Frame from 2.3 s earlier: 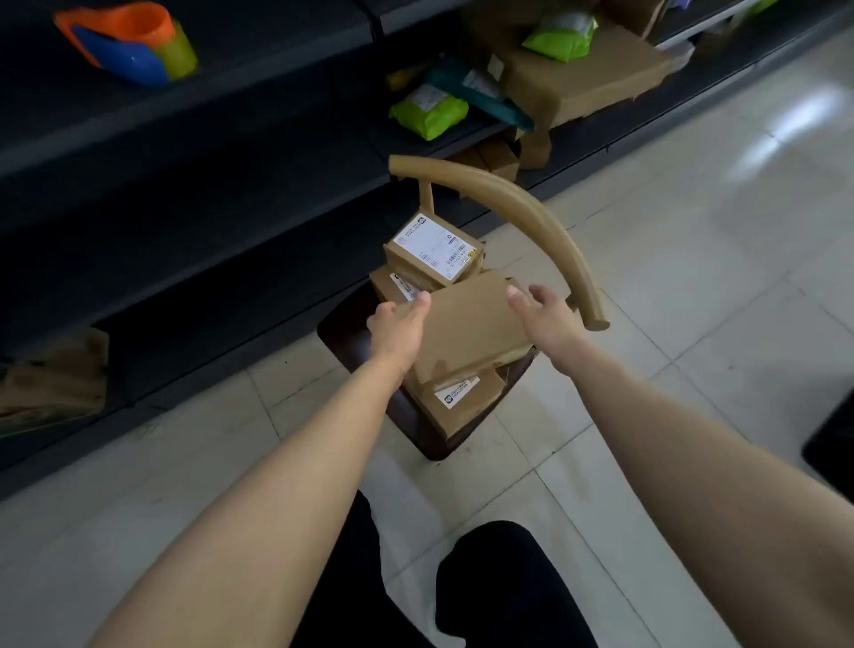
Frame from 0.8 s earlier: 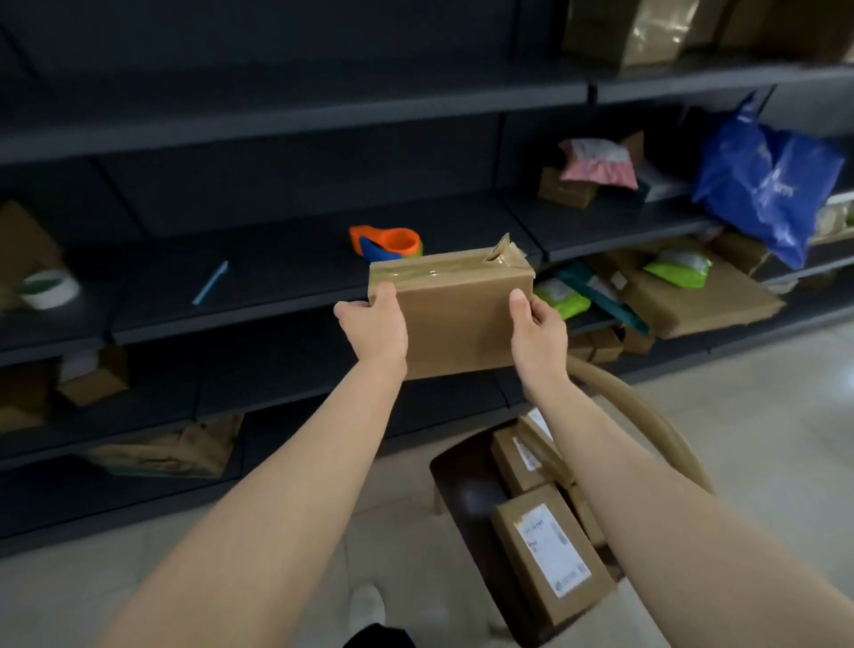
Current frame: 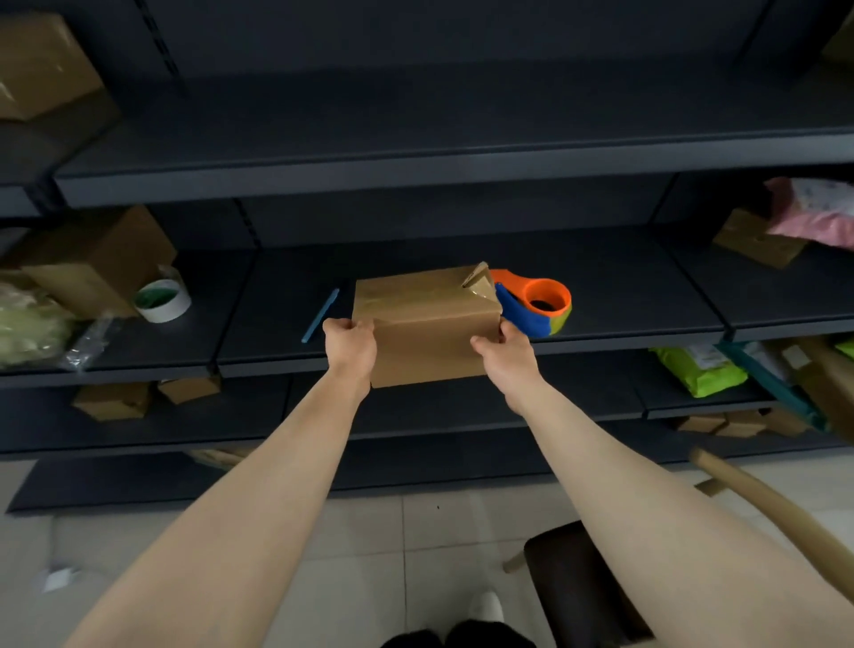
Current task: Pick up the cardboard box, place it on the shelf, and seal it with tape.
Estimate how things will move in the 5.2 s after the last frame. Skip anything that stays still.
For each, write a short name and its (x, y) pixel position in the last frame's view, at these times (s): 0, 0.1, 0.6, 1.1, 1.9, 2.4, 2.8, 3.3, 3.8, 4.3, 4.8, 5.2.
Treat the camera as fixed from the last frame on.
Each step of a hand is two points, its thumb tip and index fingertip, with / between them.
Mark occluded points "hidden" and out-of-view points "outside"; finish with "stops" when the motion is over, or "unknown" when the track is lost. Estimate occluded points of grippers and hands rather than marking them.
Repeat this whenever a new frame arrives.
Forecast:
brown cardboard box with shipping label: (427, 326) (424, 321) (420, 302) (413, 293) (428, 291) (429, 291) (429, 291) (430, 287) (430, 285) (427, 288) stops
orange and blue tape dispenser: (534, 303) (534, 303) (534, 303) (534, 303) (534, 303) (534, 303) (534, 303) (527, 294) (525, 287) (500, 280) (482, 291) (487, 294)
left hand: (361, 320)/(353, 322) (360, 314)/(351, 315) (358, 287)/(348, 285) (398, 280)/(380, 270) (417, 290)/(413, 269) (411, 288)/(422, 275) (425, 306)/(421, 277) (429, 303)/(436, 276) (428, 303)/(440, 274) (433, 273)/(438, 274) (444, 235)/(443, 250) (443, 241)/(441, 249)
right hand: (474, 334)/(486, 315) (470, 334)/(478, 315) (492, 292)/(479, 283) (471, 273)/(466, 290) (443, 292)/(444, 291) (434, 306)/(446, 292) (435, 304)/(450, 290) (510, 299)/(537, 288) (517, 304)/(523, 304) (510, 264)/(532, 298) (497, 269)/(514, 306) (496, 277)/(514, 311)

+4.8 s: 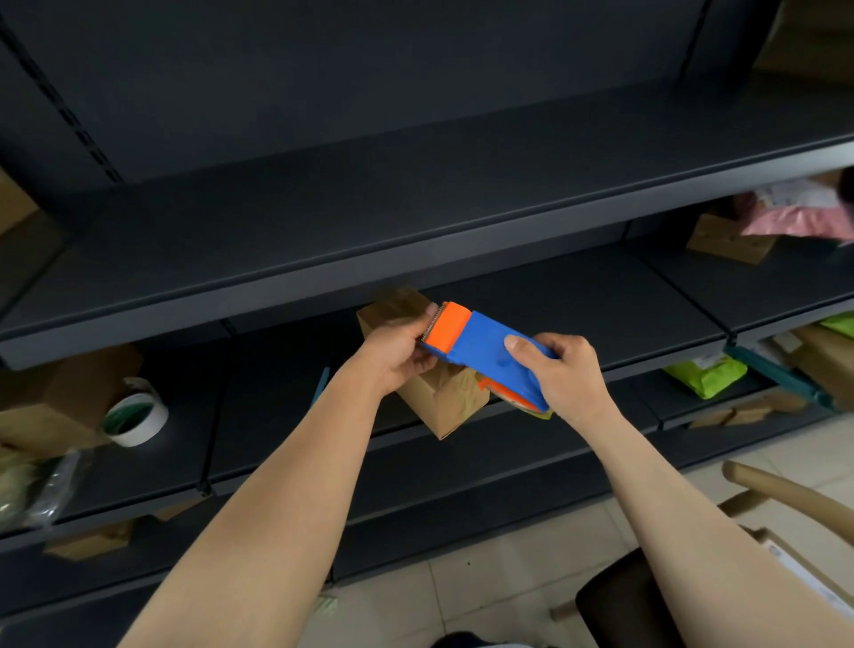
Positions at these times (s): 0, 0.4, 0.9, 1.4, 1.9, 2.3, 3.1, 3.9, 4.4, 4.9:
brown cardboard box with shipping label: (426, 363) (426, 363) (426, 363) (425, 358) (426, 358) (424, 356) (426, 357) (425, 357) (436, 350) (457, 365)
orange and blue tape dispenser: (491, 357) (497, 360) (508, 394) (525, 425) (514, 428) (505, 423) (528, 449) (537, 438) (544, 382) (535, 356)
left hand: (441, 307)/(441, 321) (439, 310)/(438, 319) (447, 318)/(443, 327) (434, 316)/(431, 319) (427, 316)/(411, 308) (435, 334)/(436, 322) (450, 343)/(440, 319) (462, 377)/(444, 334) (418, 368)/(440, 338) (408, 374)/(427, 337)
right hand: (507, 336)/(532, 372) (509, 346)/(534, 379) (515, 379)/(531, 410) (530, 411)/(548, 441) (517, 411)/(536, 442) (506, 409)/(524, 433) (529, 435)/(546, 465) (532, 411)/(548, 423) (536, 372)/(561, 386) (530, 352)/(551, 367)

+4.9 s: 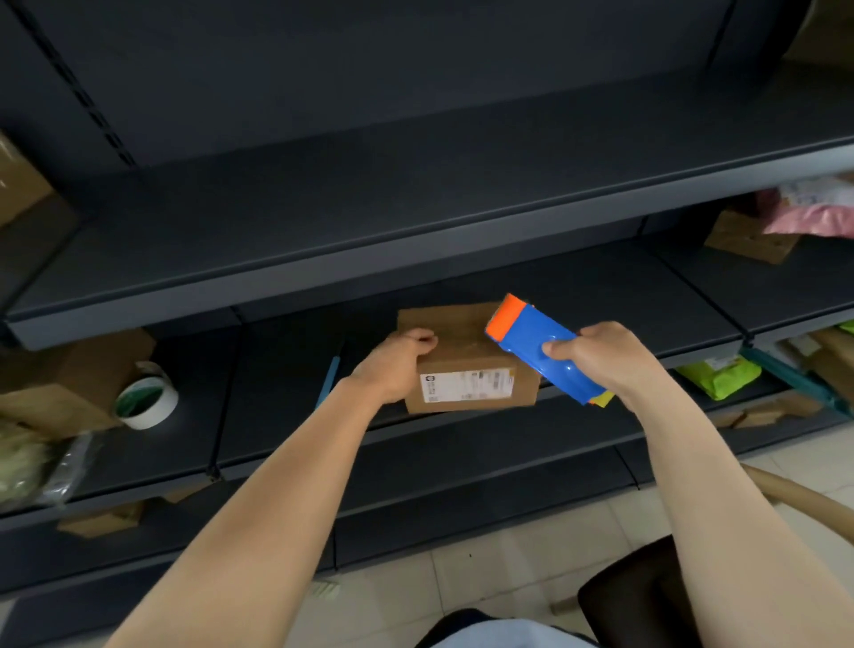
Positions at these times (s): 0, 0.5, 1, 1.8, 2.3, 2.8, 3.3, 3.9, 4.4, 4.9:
orange and blue tape dispenser: (548, 351) (537, 357) (534, 341) (582, 342) (558, 348) (542, 344) (542, 343) (662, 385) (583, 393) (580, 395)
left hand: (417, 366)/(438, 329) (409, 330)/(401, 311) (471, 301)/(480, 320) (416, 292)/(417, 300) (416, 304)/(408, 310) (407, 307)/(393, 306) (428, 303)/(422, 312) (440, 315)/(421, 302) (481, 318)/(462, 323) (519, 346)/(473, 305)
right hand: (543, 348)/(564, 363) (529, 348)/(553, 360) (534, 318)/(543, 343) (575, 323)/(594, 348) (539, 323)/(566, 344) (524, 316)/(553, 338) (523, 316)/(552, 338) (637, 358)/(676, 384) (557, 374)/(591, 380) (555, 371)/(585, 383)

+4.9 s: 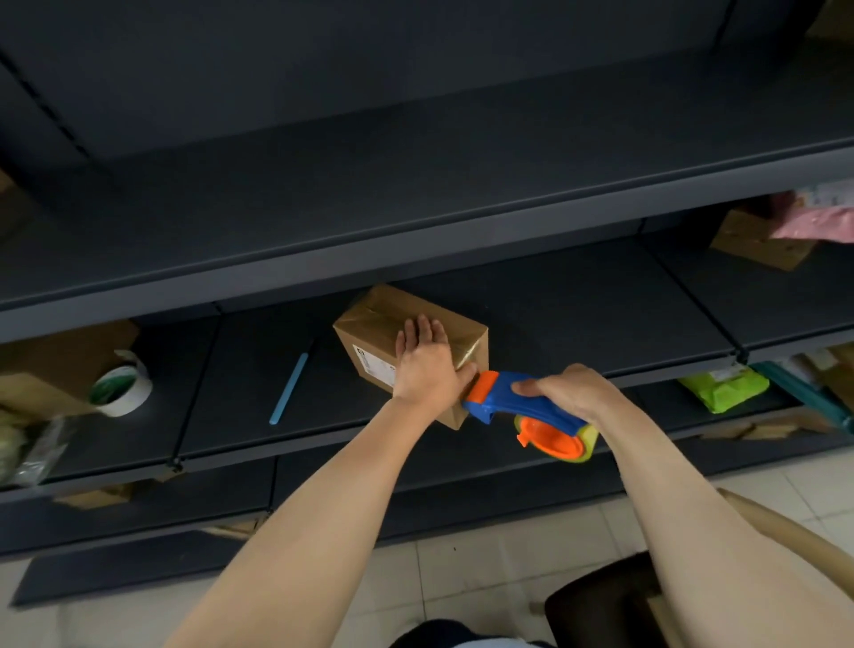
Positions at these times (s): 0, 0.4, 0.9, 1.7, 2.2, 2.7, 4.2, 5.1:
brown cardboard box with shipping label: (412, 354) (416, 345) (395, 355) (393, 350) (388, 352) (414, 377) (401, 366) (390, 361)
orange and blue tape dispenser: (534, 413) (542, 381) (476, 345) (501, 383) (500, 379) (444, 359) (537, 396) (521, 417)
left hand: (473, 356)/(431, 311) (443, 321)/(428, 308) (363, 300)/(364, 301) (378, 284)/(340, 275) (428, 318)/(394, 298) (360, 331)/(362, 345) (462, 351)/(425, 331) (455, 363)/(416, 323)
right hand: (508, 386)/(542, 399) (513, 347)/(553, 360) (444, 308)/(485, 321) (481, 356)/(507, 376) (476, 346)/(515, 358) (413, 331)/(448, 333) (514, 378)/(539, 391) (502, 397)/(531, 407)

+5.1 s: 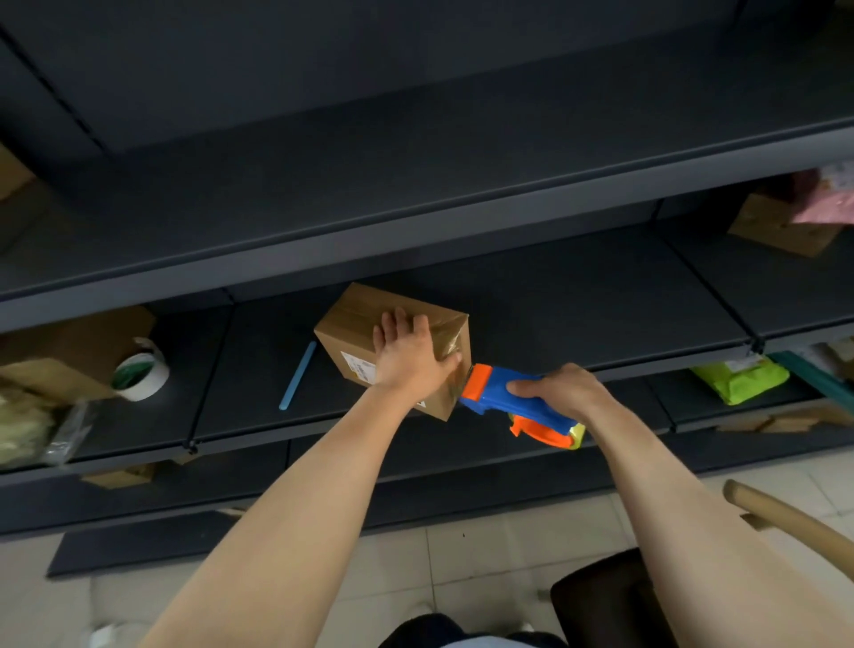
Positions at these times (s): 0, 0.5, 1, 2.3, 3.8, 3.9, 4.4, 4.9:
brown cardboard box with shipping label: (395, 349) (413, 337) (381, 352) (367, 345) (405, 357) (408, 353) (418, 355) (421, 348)
orange and blue tape dispenser: (524, 405) (531, 359) (468, 336) (473, 386) (515, 340) (523, 341) (538, 367) (546, 371)
left hand: (459, 351)/(420, 311) (410, 299)/(410, 294) (345, 299)/(350, 307) (421, 324)/(378, 299) (368, 316)/(339, 336) (373, 312)/(344, 334) (383, 318)/(351, 328) (387, 311)/(358, 315)
right hand: (505, 385)/(536, 395) (502, 329)/(540, 345) (430, 299)/(472, 314) (447, 354)/(484, 369) (475, 318)/(503, 312) (482, 322)/(512, 313) (502, 344)/(537, 334) (512, 342)/(547, 348)

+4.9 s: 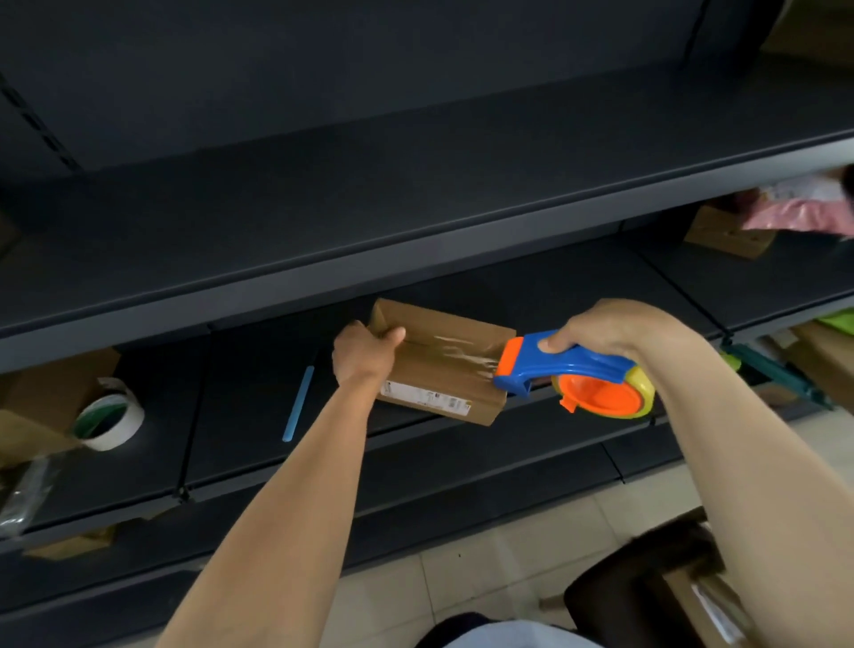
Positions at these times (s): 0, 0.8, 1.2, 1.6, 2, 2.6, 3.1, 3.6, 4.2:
brown cardboard box with shipping label: (439, 362) (481, 352) (448, 367) (426, 373) (423, 376) (419, 372) (420, 371) (398, 364) (392, 369)
orange and blue tape dispenser: (576, 373) (664, 391) (564, 350) (548, 347) stops
left hand: (403, 327)/(370, 334) (475, 311)/(426, 304) (411, 335)/(375, 347) (395, 342)/(346, 358) (378, 341)/(341, 357) (418, 344)/(334, 346) (358, 330)/(352, 361) (297, 337)/(299, 361) (385, 382)/(353, 378)
right hand: (541, 348)/(574, 351) (623, 363)/(638, 365) (546, 357)/(562, 363) (432, 338)/(475, 340) (457, 334)/(473, 337) (431, 341)/(483, 337) (475, 321)/(471, 339) (455, 333)/(464, 346) (403, 399)/(434, 362)

